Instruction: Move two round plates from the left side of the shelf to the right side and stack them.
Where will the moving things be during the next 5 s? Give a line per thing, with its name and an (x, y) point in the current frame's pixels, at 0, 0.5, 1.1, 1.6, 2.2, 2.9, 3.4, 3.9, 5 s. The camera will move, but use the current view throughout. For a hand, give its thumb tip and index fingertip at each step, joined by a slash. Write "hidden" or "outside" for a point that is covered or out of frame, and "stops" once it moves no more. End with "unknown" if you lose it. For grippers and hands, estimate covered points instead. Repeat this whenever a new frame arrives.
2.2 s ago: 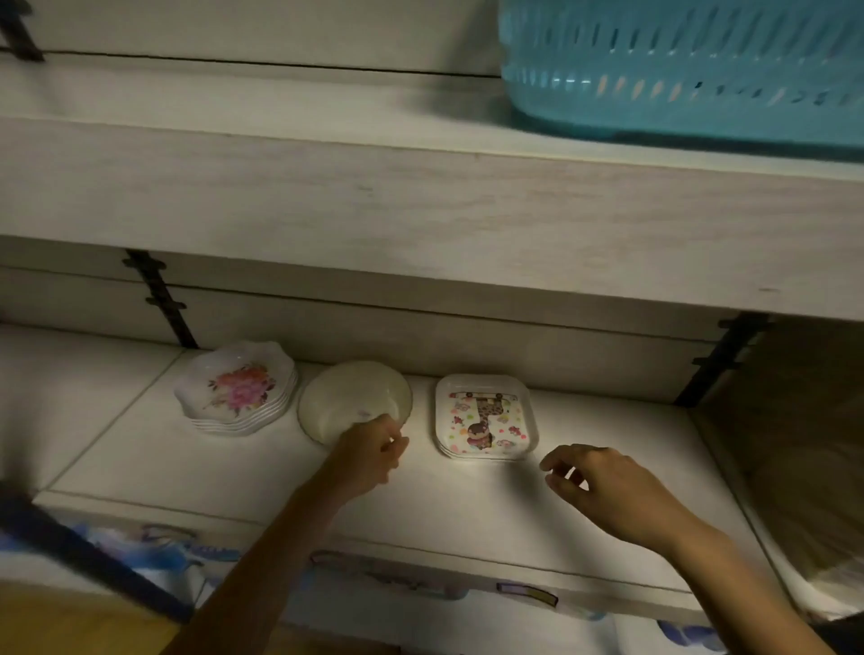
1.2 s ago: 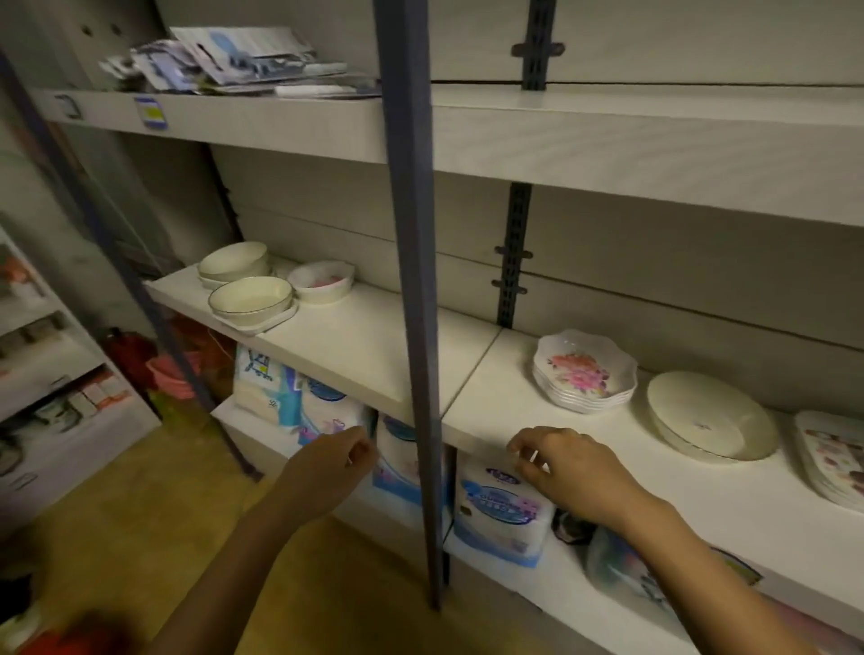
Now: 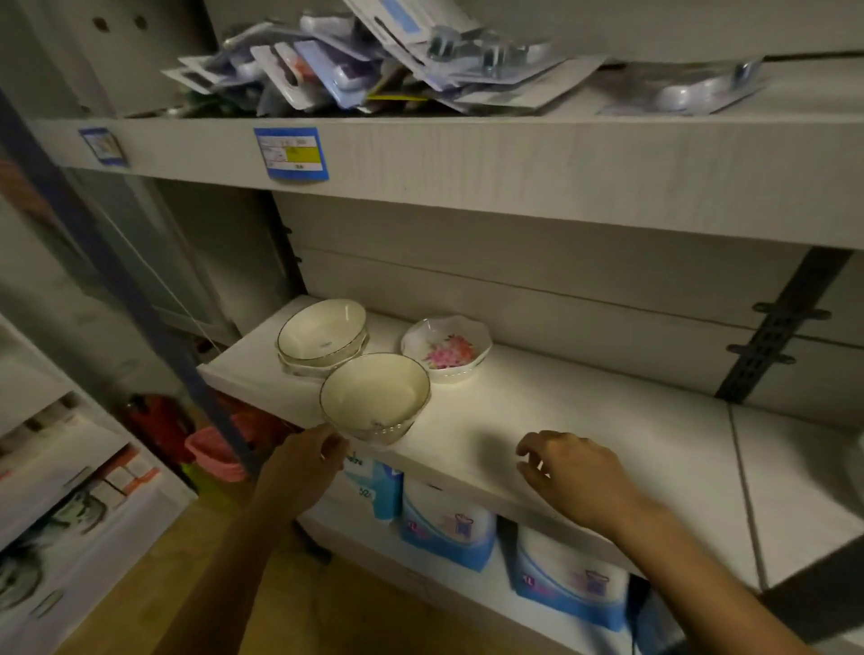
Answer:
cream round plate: (375, 393) (375, 393) (368, 391) (407, 393) (466, 443) outside hidden hidden outside
cream round plate: hidden hidden (330, 378) (372, 398) (380, 377) (562, 512) outside outside outside
left hand: (345, 439)/(343, 456) (293, 395)/(289, 409) (298, 393)/(290, 409) (336, 392)/(327, 406) (331, 358)/(314, 376) (495, 455)/(465, 478) outside outside outside
right hand: (513, 449)/(508, 437) (407, 392)/(434, 413) (414, 391)/(411, 414) (464, 419)/(442, 439) (531, 498)/(499, 518) outside unknown

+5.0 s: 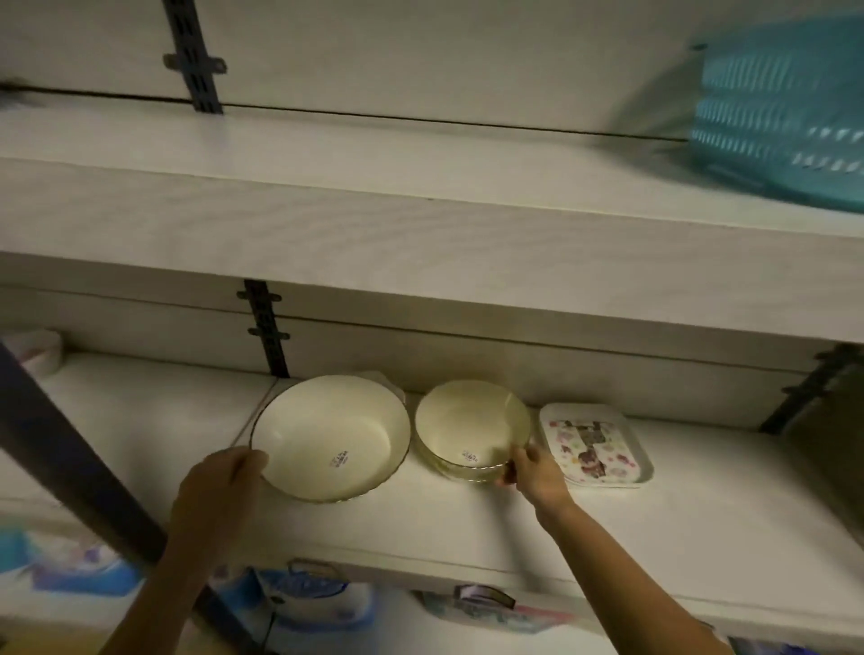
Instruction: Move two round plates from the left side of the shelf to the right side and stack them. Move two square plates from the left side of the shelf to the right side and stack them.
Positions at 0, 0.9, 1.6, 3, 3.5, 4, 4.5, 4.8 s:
cream round plate: (473, 425) (468, 465) hidden hidden hidden hidden hidden hidden
cream round plate: (331, 438) (459, 421) stops
left hand: (259, 449)/(264, 471) (408, 423)/(406, 449) (390, 459)/(380, 478) outside outside outside outside outside
right hand: (516, 445)/(504, 464) (576, 501)/(571, 519) (538, 506)/(531, 520) outside outside outside outside outside

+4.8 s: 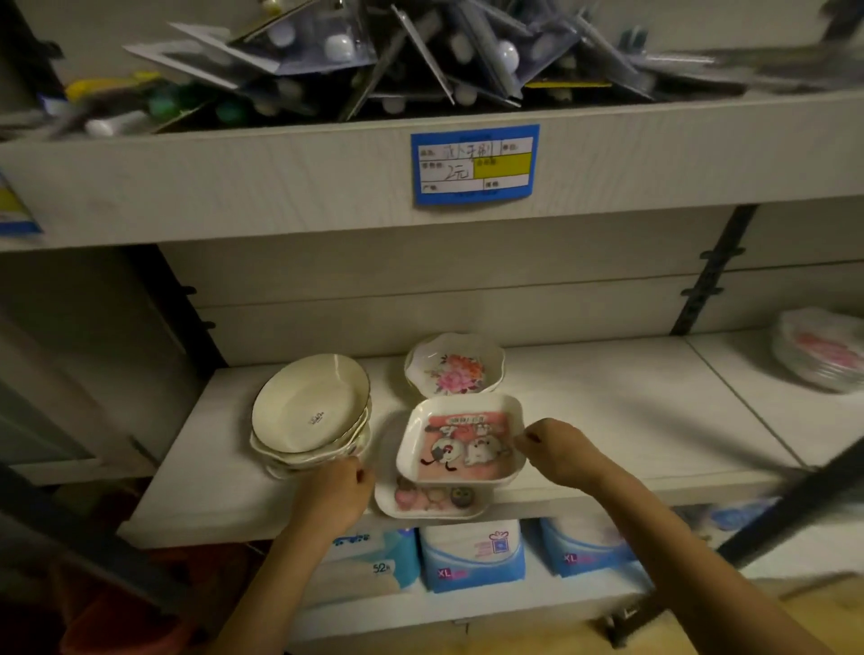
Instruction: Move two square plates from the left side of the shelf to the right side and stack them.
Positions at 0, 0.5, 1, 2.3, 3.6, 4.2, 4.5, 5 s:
pink cartoon square plate: (462, 440) (555, 443) (718, 474) outside outside outside hidden hidden
Happy Easter square plate: (432, 494) (432, 468) (510, 427) outside outside outside outside outside
left hand: (367, 465)/(353, 493) (380, 462)/(376, 459) (450, 410)/(451, 421) outside outside outside outside outside
right hand: (506, 425)/(520, 460) (615, 459)/(606, 487) (803, 515)/(769, 531) outside outside outside outside outside

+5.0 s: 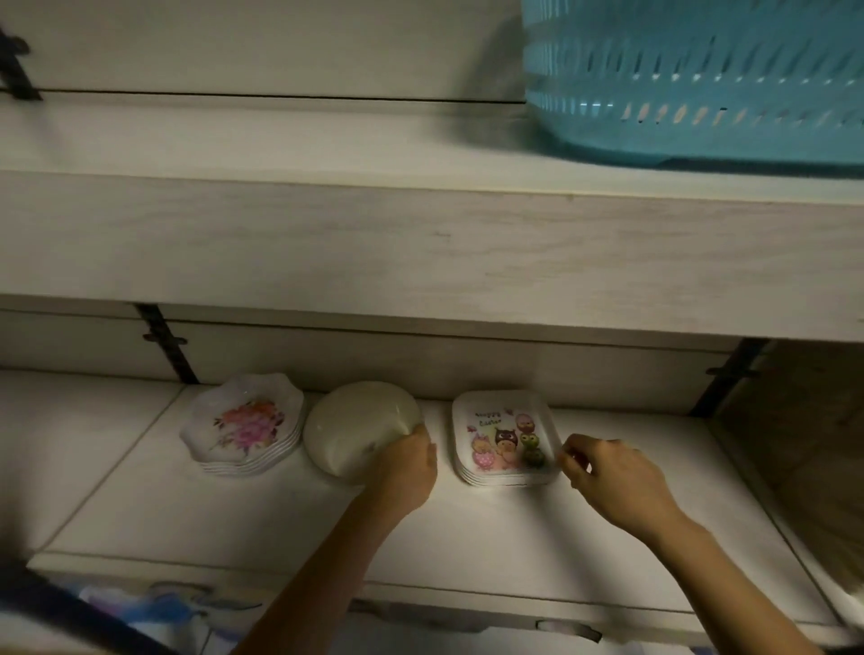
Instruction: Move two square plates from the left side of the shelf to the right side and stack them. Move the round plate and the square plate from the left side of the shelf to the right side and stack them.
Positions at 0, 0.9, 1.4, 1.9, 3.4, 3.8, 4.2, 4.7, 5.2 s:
left hand: (430, 436)/(423, 429) outside outside outside outside outside outside outside outside
right hand: (557, 446)/(556, 454) (84, 542)/(96, 543) outside outside outside outside outside outside outside

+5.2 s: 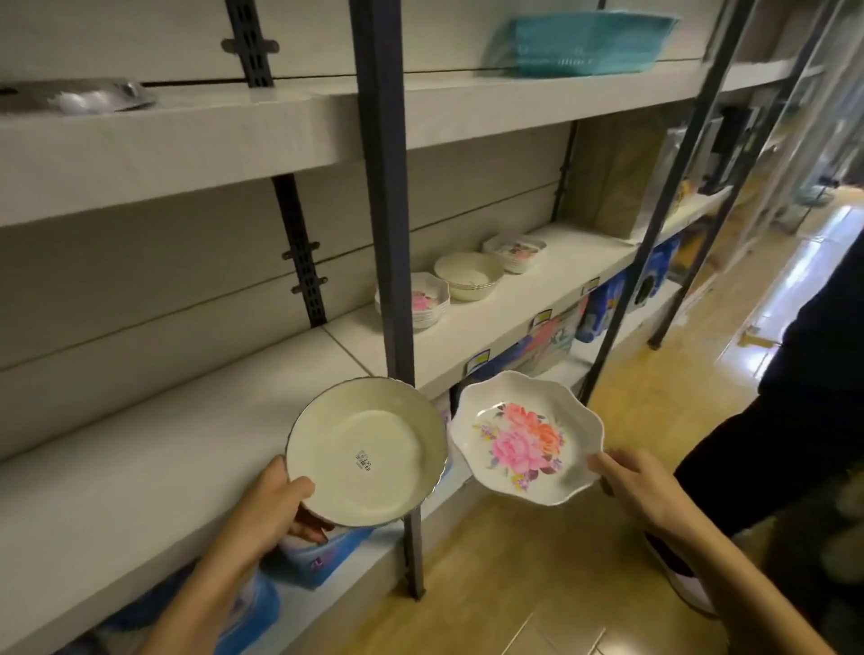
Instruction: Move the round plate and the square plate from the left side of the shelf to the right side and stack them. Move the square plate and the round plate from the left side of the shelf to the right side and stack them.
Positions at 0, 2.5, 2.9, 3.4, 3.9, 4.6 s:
scalloped plate with pink peonies: (527, 438) (405, 294) stops
cream round plate: (367, 451) (436, 305) (457, 268) (467, 264) stops
left hand: (307, 486)/(316, 468) (444, 324)/(434, 324) (453, 281)/(445, 277) (468, 263)/(460, 274) (476, 276)/(473, 288) (434, 377)/(447, 384)
right hand: (587, 455)/(605, 491) (469, 260)/(465, 266) (542, 248)/(537, 252) (562, 250)/(558, 255) (538, 256)/(530, 262) (483, 313)/(471, 320)

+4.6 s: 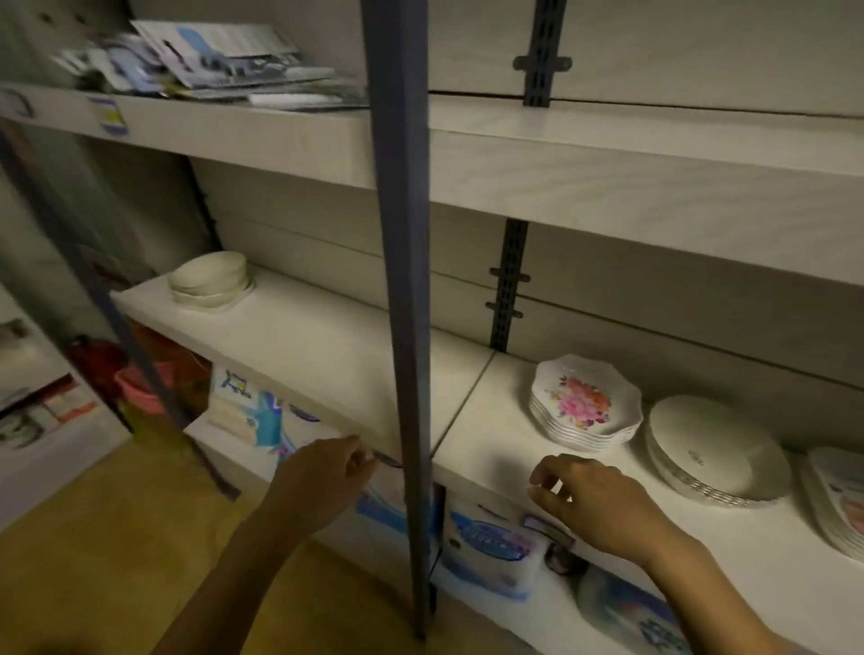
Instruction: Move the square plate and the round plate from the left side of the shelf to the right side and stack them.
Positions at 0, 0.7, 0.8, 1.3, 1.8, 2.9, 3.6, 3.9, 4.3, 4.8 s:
cream round plate: (208, 271) (208, 271) (208, 271) (208, 271) (208, 271) (232, 276) (208, 297) (203, 338) (217, 467) outside
scalloped plate with colorful bouquet: hidden hidden hidden hidden hidden (207, 282) (201, 257) (218, 280) (235, 360) (313, 476)
left hand: (380, 455)/(368, 471) (112, 400)/(106, 409) (105, 382)/(99, 391) (124, 294)/(108, 302) (138, 268)/(132, 277) (184, 279)/(176, 286) (181, 249)/(167, 259) (198, 265)/(189, 278) (221, 333)/(200, 348) (299, 427)/(266, 438)
right hand: (523, 477)/(521, 471) (268, 394)/(284, 388) (253, 375)/(272, 371) (227, 301)/(244, 306) (208, 262)/(227, 285) (254, 297)/(251, 313) (234, 333)/(213, 342) (218, 383)/(213, 402) (241, 558)/(208, 577) outside

